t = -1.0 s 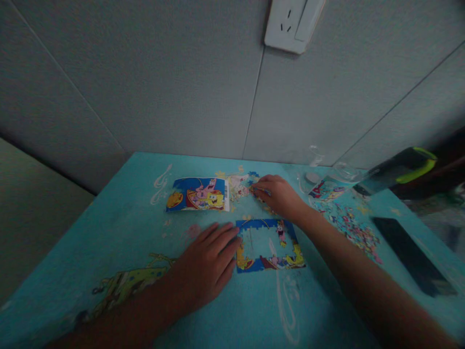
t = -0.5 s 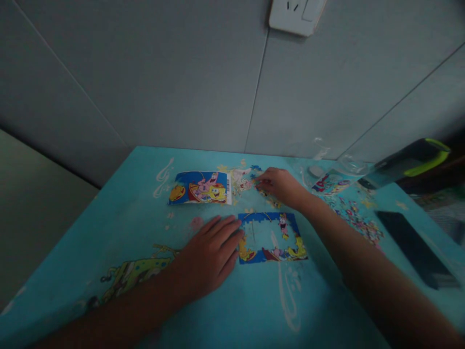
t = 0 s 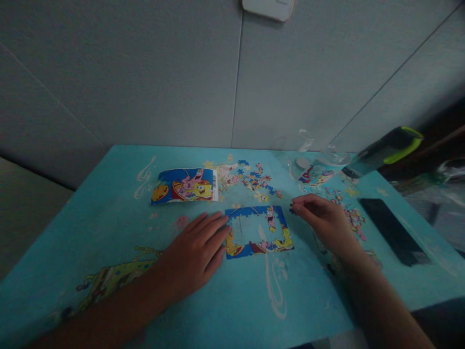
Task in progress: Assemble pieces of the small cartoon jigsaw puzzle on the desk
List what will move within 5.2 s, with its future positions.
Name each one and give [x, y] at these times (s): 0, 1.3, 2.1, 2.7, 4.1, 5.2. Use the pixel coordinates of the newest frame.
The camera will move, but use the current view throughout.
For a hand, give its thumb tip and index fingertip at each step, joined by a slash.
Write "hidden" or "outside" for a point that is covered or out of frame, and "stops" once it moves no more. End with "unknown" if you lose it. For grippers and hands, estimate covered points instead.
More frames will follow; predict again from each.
small dark multicolored jigsaw piece: [292, 207] [278, 226] [279, 226] [279, 231] [277, 228] [287, 197]
right hand: [293, 209]/[292, 205] [283, 232]/[280, 228] [284, 230]/[281, 227] [285, 232]/[280, 233] [288, 233]/[276, 229] [295, 201]/[289, 199]

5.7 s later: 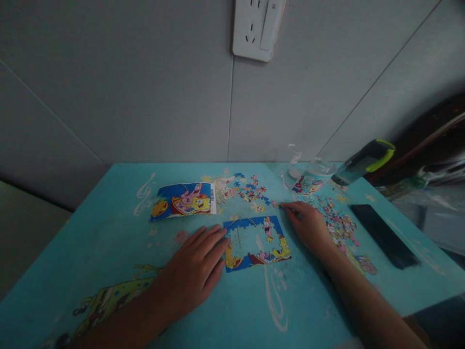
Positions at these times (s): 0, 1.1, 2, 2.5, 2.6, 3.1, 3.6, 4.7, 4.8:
small red and yellow jigsaw piece: hidden hidden [263, 191] [279, 222] [278, 229] [275, 234] [273, 237] stops
right hand: [288, 210]/[280, 206] [285, 212]/[275, 206] [264, 191]/[266, 190] [283, 219]/[279, 219] [284, 229]/[279, 228] [280, 234]/[276, 232] [280, 239]/[275, 239] [280, 242]/[269, 239] [279, 242]/[269, 239]

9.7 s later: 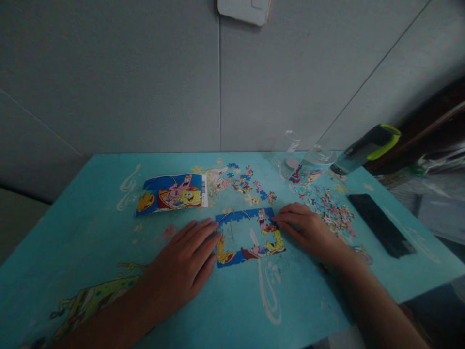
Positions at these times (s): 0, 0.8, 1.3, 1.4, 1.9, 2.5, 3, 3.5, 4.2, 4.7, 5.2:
small pink patterned jigsaw piece: [270, 199] [270, 199] [270, 199] [270, 199] [270, 199] [269, 199] [272, 203] [274, 212] [268, 213] [266, 221] [267, 220]
right hand: [281, 224]/[271, 222] [278, 233]/[263, 230] [284, 216]/[274, 212] [285, 211]/[277, 207] [273, 203]/[271, 200] [273, 201]/[273, 201] [277, 204]/[273, 205] [280, 208]/[274, 211] [273, 214]/[266, 212] [269, 226]/[264, 220] [275, 225]/[267, 222]

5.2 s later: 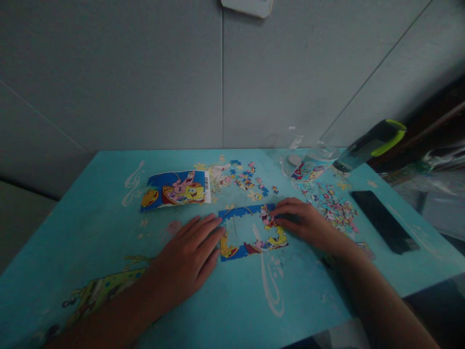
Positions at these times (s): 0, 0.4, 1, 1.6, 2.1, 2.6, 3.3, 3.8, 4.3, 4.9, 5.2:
small dark multicolored jigsaw piece: [275, 189] [275, 189] [275, 189] [275, 189] [275, 189] [275, 189] [273, 190] [279, 218] [276, 227] stops
small pink patterned jigsaw piece: [270, 216] [270, 215] [269, 214] [272, 213] [280, 201] stops
right hand: [277, 221]/[269, 218] [275, 220]/[268, 216] [274, 219]/[267, 214] [278, 217]/[270, 213] [285, 204]/[280, 202] [284, 200]/[280, 198] [276, 191]/[276, 191] [283, 221]/[279, 222] [282, 231]/[278, 231] [283, 239]/[279, 235] [281, 236]/[280, 236]

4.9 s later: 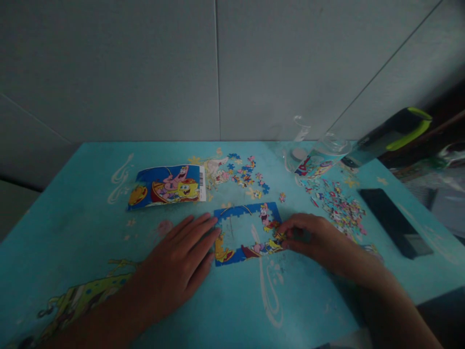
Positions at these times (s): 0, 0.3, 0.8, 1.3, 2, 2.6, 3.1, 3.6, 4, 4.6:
small dark multicolored jigsaw piece: [278, 236] [279, 234] [283, 216] [279, 208] [267, 177] [231, 174] hidden hidden hidden hidden
small pink and blue jigsaw piece: hidden hidden hidden hidden hidden hidden hidden [240, 179] [243, 171] [273, 214]
right hand: [283, 242]/[280, 237] [282, 238]/[281, 237] [289, 216]/[286, 217] [284, 210]/[281, 210] [272, 176]/[270, 176] [236, 178]/[232, 175] [240, 181]/[236, 174] [242, 182]/[242, 180] [248, 175]/[243, 172] [279, 214]/[270, 213]

